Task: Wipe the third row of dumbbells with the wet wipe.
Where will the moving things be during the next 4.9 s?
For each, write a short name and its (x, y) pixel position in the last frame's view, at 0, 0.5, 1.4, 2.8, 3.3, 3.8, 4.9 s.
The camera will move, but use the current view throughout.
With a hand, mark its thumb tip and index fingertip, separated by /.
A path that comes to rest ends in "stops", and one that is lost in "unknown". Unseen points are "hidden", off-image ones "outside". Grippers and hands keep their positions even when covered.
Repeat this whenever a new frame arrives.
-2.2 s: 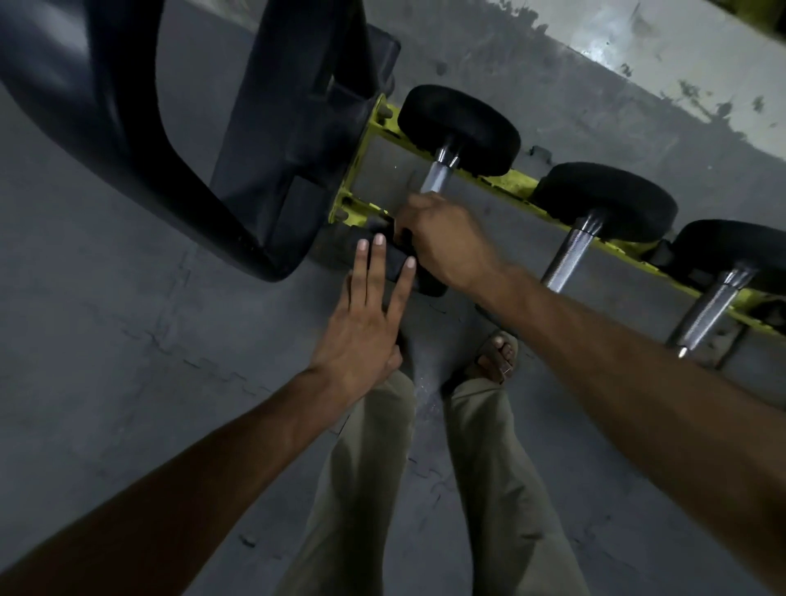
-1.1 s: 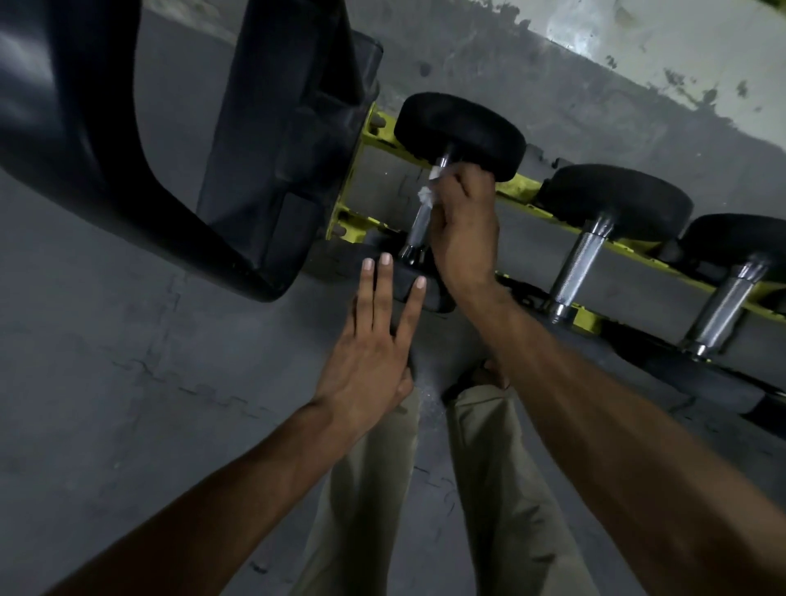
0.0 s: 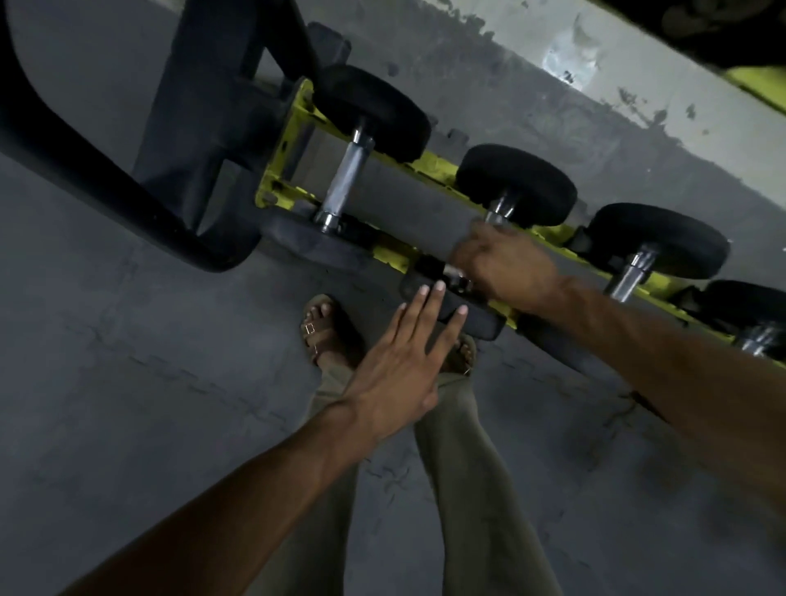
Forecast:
white wet wipe: (453, 273) (461, 278) (475, 226) (471, 283) (476, 207) (471, 228) (469, 284)
left hand: (429, 384)/(453, 301) (453, 390)/(456, 297) (442, 397)/(454, 301) (459, 394)/(455, 298) (462, 396)/(455, 300) (455, 393)/(455, 299) (455, 390)/(456, 298)
right hand: (474, 262)/(468, 262) (472, 279)/(469, 273) (488, 231)/(483, 218) (477, 287)/(473, 288) (498, 217)/(487, 200) (489, 223)/(488, 211) (470, 290)/(482, 278)

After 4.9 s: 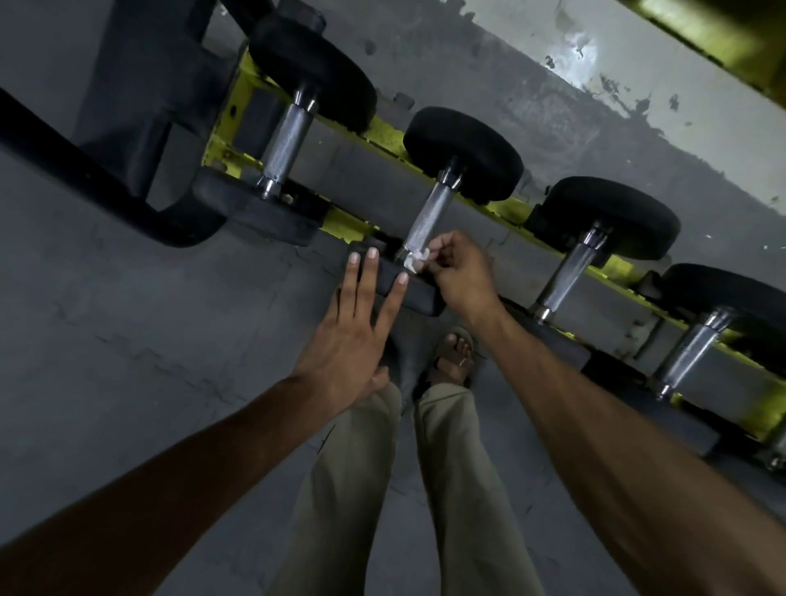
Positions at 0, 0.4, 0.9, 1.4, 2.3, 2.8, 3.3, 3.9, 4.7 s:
white wet wipe: (416, 259) (450, 200) (444, 184) (420, 202) (424, 235) (427, 253) (448, 192) hidden hidden
right hand: (418, 266)/(429, 253) (444, 208)/(448, 191) (448, 190)/(444, 182) (438, 206)/(432, 186) (410, 253)/(401, 249) (428, 266)/(418, 255) (449, 200)/(452, 192) (404, 247)/(400, 244) (412, 248)/(396, 247)

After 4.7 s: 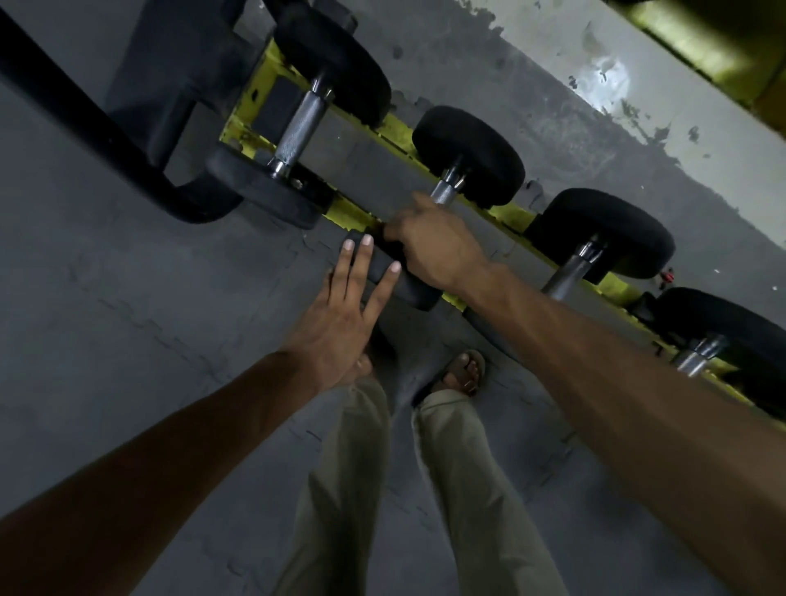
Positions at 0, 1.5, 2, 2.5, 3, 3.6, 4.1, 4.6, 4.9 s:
white wet wipe: hidden (414, 224) (413, 256) (421, 249) (430, 180) (441, 172) (424, 209) (408, 245) (426, 248)
left hand: (380, 355)/(384, 257) (385, 355)/(383, 256) (384, 346)/(382, 258) (385, 360)/(382, 256) (362, 359)/(384, 260) stops
right hand: (408, 243)/(394, 240) (432, 215)/(418, 211) (392, 239)/(401, 247) (423, 257)/(428, 246) (449, 191)/(441, 175) (438, 217)/(433, 193) (391, 239)/(385, 239) (410, 250)/(421, 241) (426, 257)/(421, 242)

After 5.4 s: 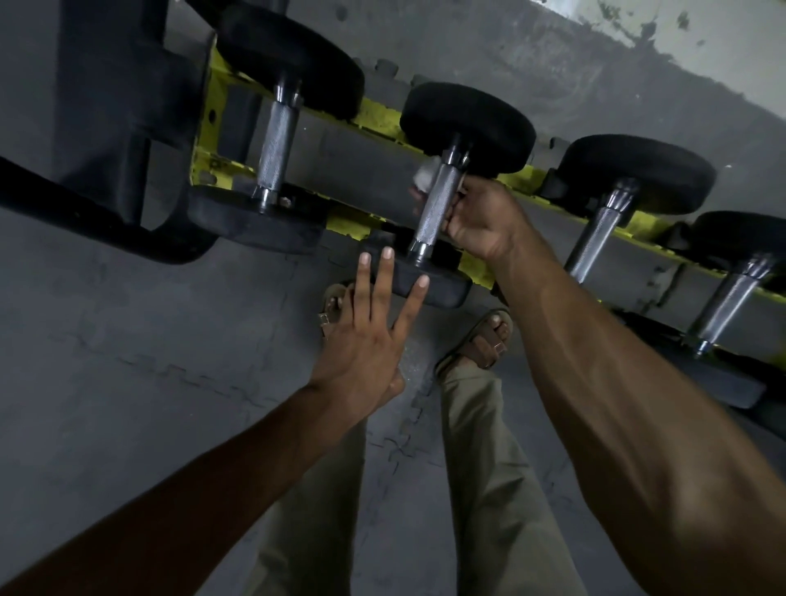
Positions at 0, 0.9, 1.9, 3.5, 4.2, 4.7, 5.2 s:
white wet wipe: (426, 176) hidden (570, 281) (602, 208) hidden hidden (597, 266)
left hand: (404, 369)/(411, 272) (405, 369)/(412, 272) (541, 403)/(586, 324) (531, 405)/(590, 324) (547, 397)/(596, 322) (569, 399)/(596, 320) (574, 402)/(596, 319)
right hand: (451, 184)/(434, 176) (421, 229)/(419, 220) (581, 283)/(576, 280) (610, 235)/(607, 209) unknown

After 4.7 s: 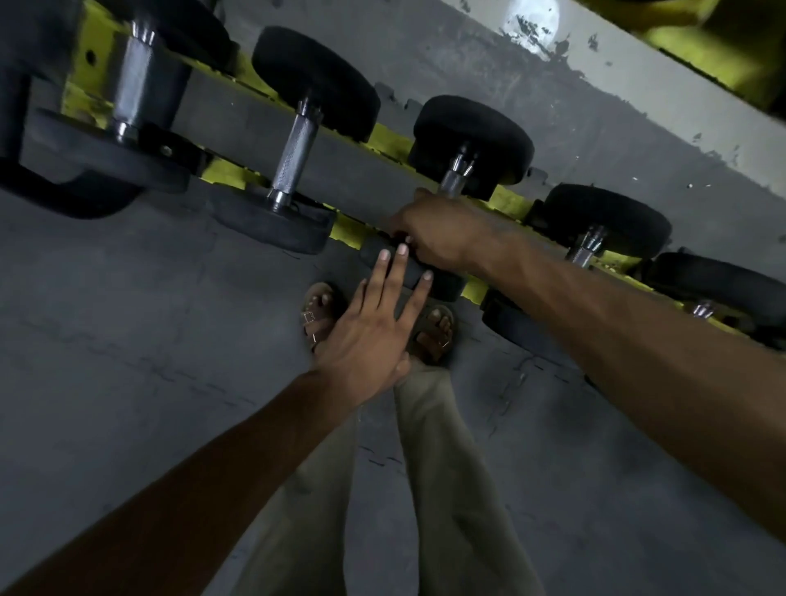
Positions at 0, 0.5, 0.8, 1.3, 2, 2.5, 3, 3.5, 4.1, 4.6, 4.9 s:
white wet wipe: hidden (451, 228) (450, 202) (464, 185) (413, 227) (415, 234) (432, 238) (429, 199) (436, 196) (428, 213) (423, 224)
left hand: (404, 347)/(421, 266) (409, 351)/(420, 265) (417, 356)/(419, 266) (412, 361)/(419, 267) (399, 358)/(420, 268) (393, 356)/(418, 269) (397, 355)/(420, 269) (406, 361)/(418, 269) stops
right hand: (415, 235)/(410, 233) (447, 234)/(452, 227) (447, 214)/(444, 195) (466, 186)/(475, 176) (428, 212)/(425, 209) (421, 233)/(418, 231) (442, 237)/(449, 236) (452, 210)/(436, 196) (446, 198)/(445, 186) unknown

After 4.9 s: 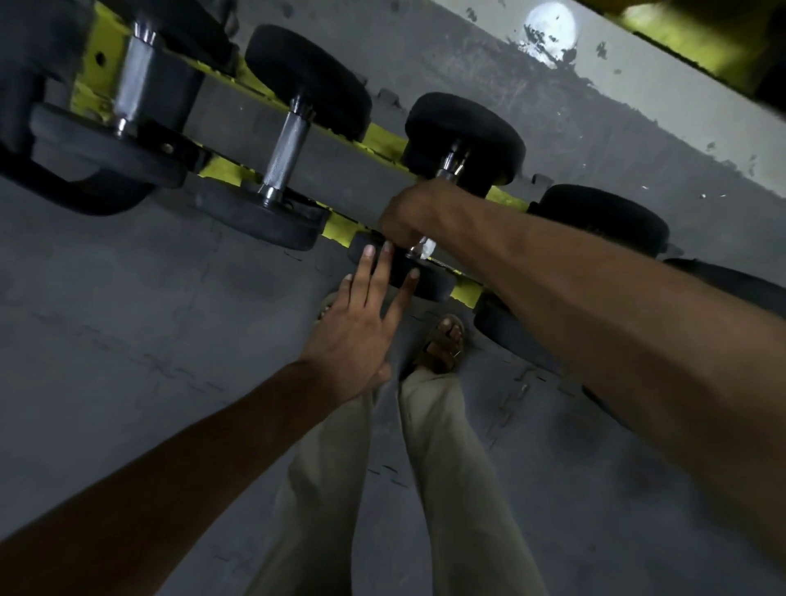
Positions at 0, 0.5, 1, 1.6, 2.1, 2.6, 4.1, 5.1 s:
white wet wipe: (411, 223) (403, 240) (421, 229) (423, 188) (419, 202) hidden (450, 182) (400, 236)

